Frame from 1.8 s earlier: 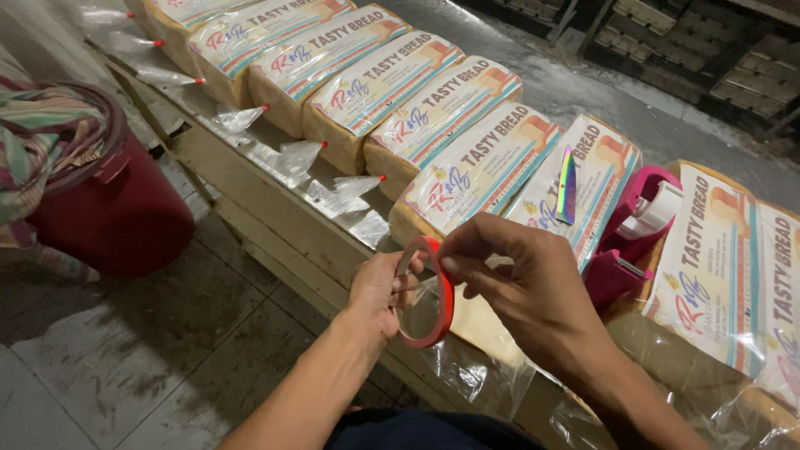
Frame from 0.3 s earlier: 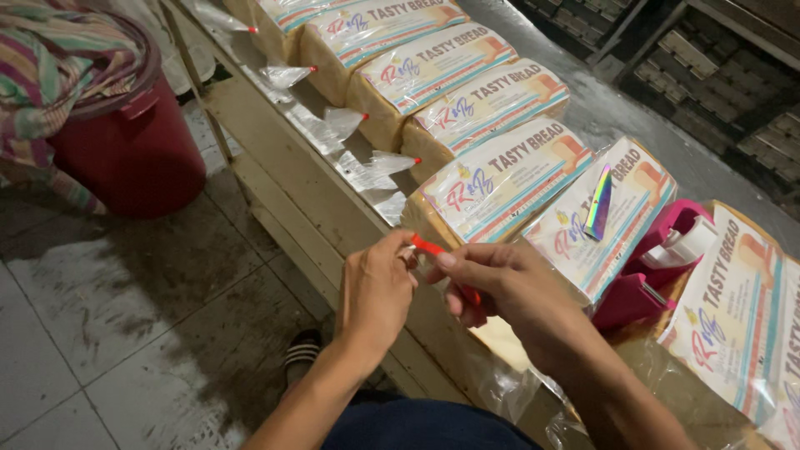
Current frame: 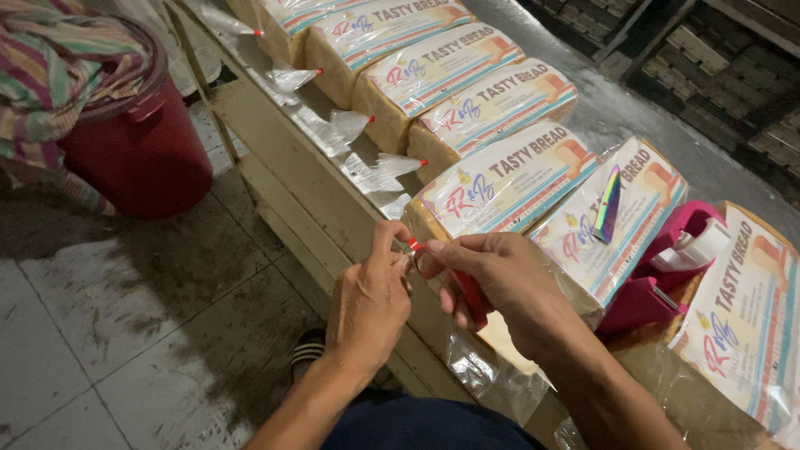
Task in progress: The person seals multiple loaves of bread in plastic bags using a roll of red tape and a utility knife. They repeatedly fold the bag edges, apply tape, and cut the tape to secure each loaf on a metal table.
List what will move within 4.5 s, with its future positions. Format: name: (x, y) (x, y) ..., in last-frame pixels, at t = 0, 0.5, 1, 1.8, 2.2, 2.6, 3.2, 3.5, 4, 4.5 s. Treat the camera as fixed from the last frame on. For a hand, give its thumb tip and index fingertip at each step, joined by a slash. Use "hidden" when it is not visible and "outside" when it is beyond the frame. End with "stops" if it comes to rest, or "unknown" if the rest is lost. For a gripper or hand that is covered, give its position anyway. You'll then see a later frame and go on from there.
red tape roll: (460, 288) (457, 299) (449, 294) (418, 280) (403, 245) (427, 236) (433, 294) (420, 291) (408, 220) (448, 269)
bagged Tasty Bread loaf: (502, 188) (502, 186) (515, 195) (494, 193) (473, 183) (482, 172) (511, 193) (512, 195) (523, 193) (522, 188)
left hand: (404, 262)/(401, 235) (407, 260)/(406, 236) (411, 263)/(412, 254) (406, 271)/(416, 264) (407, 276)/(410, 268) (404, 269)/(400, 254) (405, 259)/(417, 255) (404, 261)/(409, 262) (406, 271)/(420, 264) (401, 265)/(411, 260)
right hand: (440, 244)/(432, 280) (435, 251)/(425, 282) (444, 284)/(446, 307) (392, 225)/(399, 222) (373, 216)/(365, 197) (442, 255)/(461, 249) (428, 329)/(465, 325) (429, 333)/(453, 343) (444, 272)/(442, 274) (475, 324)/(470, 246)

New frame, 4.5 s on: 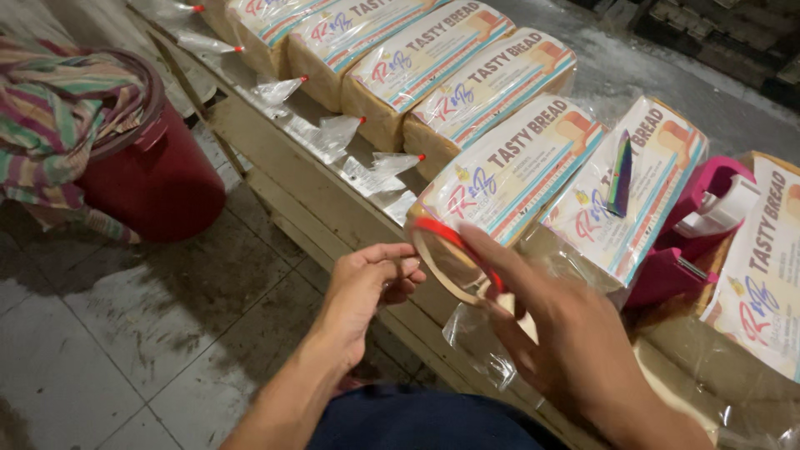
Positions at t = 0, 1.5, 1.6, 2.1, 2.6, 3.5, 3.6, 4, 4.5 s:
red tape roll: (455, 260) (432, 274) (432, 274) (441, 281) (439, 282) (443, 297) (444, 296) (446, 290) (444, 284)
iridescent knife blade: (620, 175) (656, 76) (587, 110) (414, 247) (415, 244) hidden hidden hidden hidden
bagged Tasty Bread loaf: (510, 175) (458, 167) stops
left hand: (407, 261)/(417, 254) (364, 273)/(369, 244) (424, 298)/(384, 253) (426, 266)/(429, 263) (423, 263)/(430, 261) (415, 261)/(426, 271) (412, 261)/(423, 273) (417, 262)/(432, 276) (416, 263)/(430, 264)
right hand: (488, 314)/(472, 235) (667, 115)/(656, 107) (613, 130)/(588, 108) (445, 241)/(428, 240) (438, 243)/(437, 242) (432, 251)/(431, 238) (430, 252)/(430, 242) (431, 244)/(440, 236) (427, 247)/(432, 241)

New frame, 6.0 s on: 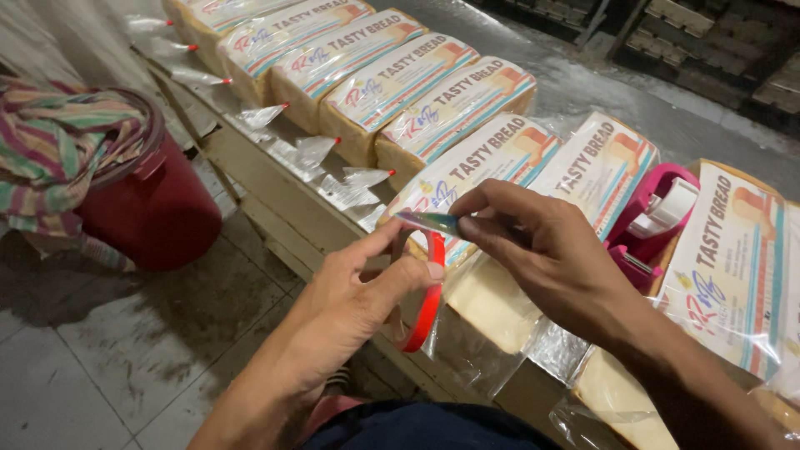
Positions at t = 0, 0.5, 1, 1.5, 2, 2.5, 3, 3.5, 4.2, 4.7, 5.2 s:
red tape roll: (419, 290) (439, 250) (427, 161) (463, 107) (431, 75) (431, 75) (431, 75) hidden hidden hidden hidden
iridescent knife blade: (431, 222) (466, 182) (507, 125) (538, 81) stops
bagged Tasty Bread loaf: (478, 175) (478, 175) (478, 175) (478, 175) (577, 217) (561, 159) stops
bagged Tasty Bread loaf: (592, 181) (592, 181) (592, 181) (592, 181) (592, 181) (592, 181) (592, 181) (677, 146) (686, 172) (653, 143) (636, 174)
left hand: (428, 273)/(423, 232) (452, 221)/(455, 196) (441, 153)/(443, 144) (469, 132)/(476, 91) (503, 167)/(520, 156) (497, 255)/(534, 244) (550, 350)/(598, 330) (516, 318)/(574, 339) (630, 289)/(703, 270) (580, 298)/(655, 305) (574, 327)/(585, 335)
right hand: (462, 230)/(455, 226) (492, 189)/(489, 213) (498, 114)/(501, 152) (633, 161)/(640, 163) (512, 325)/(522, 333) (541, 325)/(535, 326) (556, 380)/(562, 360) (632, 321)/(621, 304) (631, 321)/(608, 321) (581, 355)/(613, 373) (565, 346)/(567, 353)

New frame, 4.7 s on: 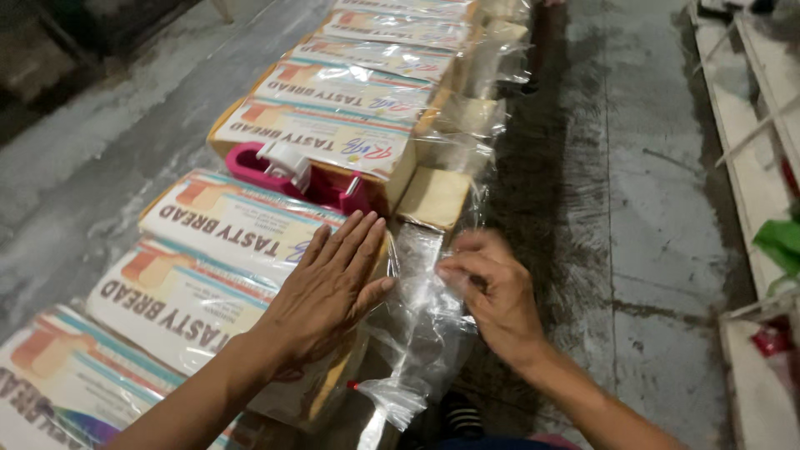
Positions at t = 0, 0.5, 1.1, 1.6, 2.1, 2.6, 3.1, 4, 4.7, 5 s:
bagged Tasty Bread loaf: (256, 235) (280, 247) (280, 252) (270, 255) (278, 248) (274, 245) (282, 251) (278, 243) stops
left hand: (391, 281)/(381, 217) (414, 282)/(415, 271) (411, 319)/(406, 292) (398, 314)/(407, 293) (406, 324)/(399, 309) (408, 332)/(415, 298) (390, 317)/(397, 296) (399, 297)/(392, 293) (389, 307)/(387, 301) (384, 307)/(382, 300)
right hand: (446, 276)/(452, 250) (433, 288)/(433, 284) (431, 301)/(437, 291) (444, 308)/(441, 298) (444, 335)/(446, 327) (424, 319)/(424, 288) (419, 289)/(437, 317) (423, 311)/(425, 294) (414, 296)/(417, 306) (421, 322)/(412, 275)

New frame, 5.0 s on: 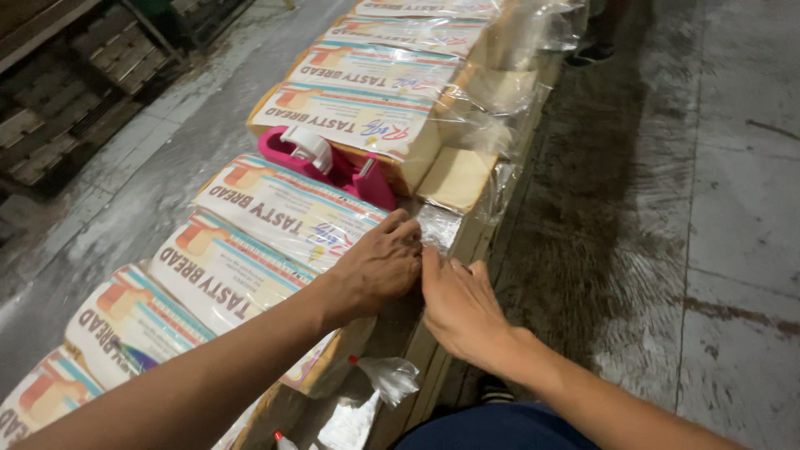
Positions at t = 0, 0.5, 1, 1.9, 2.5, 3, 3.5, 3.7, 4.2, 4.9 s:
red tape roll: hidden hidden hidden hidden outside outside outside outside outside (92, 446)
bagged Tasty Bread loaf: (298, 215) (299, 214) (293, 215) (297, 216) (288, 213) (277, 255) (284, 264) (291, 269) (266, 290) (299, 309)
left hand: (404, 282)/(402, 275) (409, 283)/(400, 277) (397, 282)/(403, 278) (406, 280)/(422, 286) (425, 318)/(421, 298) (382, 311)/(393, 296) (400, 318)/(404, 308) (398, 316)/(409, 306) (392, 323)/(405, 314) (372, 336)/(377, 326)
right hand: (439, 299)/(432, 252) (430, 271)/(432, 280) (432, 276)/(431, 266) (442, 274)/(437, 280) (431, 280)/(416, 286) (392, 319)/(415, 338) (262, 300)/(229, 265) (190, 270)/(165, 240) (239, 361)/(213, 351) outside

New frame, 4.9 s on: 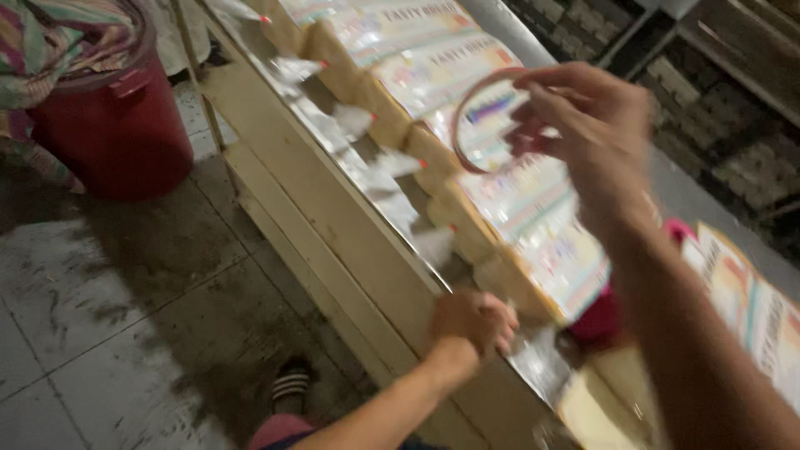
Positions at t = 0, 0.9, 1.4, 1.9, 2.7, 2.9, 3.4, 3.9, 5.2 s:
red tape roll: (498, 121) (485, 311) (481, 313) (476, 318) (471, 323) (477, 327) (440, 374) (422, 378) (485, 322)
bagged Tasty Bread loaf: (556, 262) (549, 248) (552, 248) (555, 245) (563, 242) (563, 244) (545, 236) (550, 242) (559, 247)
left hand: (507, 315)/(515, 323) (452, 320)/(450, 290) (454, 327)/(450, 301) (458, 328)/(460, 310) (461, 329)/(464, 314) (461, 328)/(459, 307) (443, 317)/(423, 298) (446, 320)/(428, 303) (454, 329)/(451, 318)
right hand: (535, 92)/(524, 82) (502, 327)/(502, 323) (486, 332)/(485, 324) (490, 329)/(494, 327) (495, 329)/(495, 329) (507, 340)/(512, 335) (488, 403)/(480, 393) (491, 366)/(483, 368) (496, 319)/(487, 354)

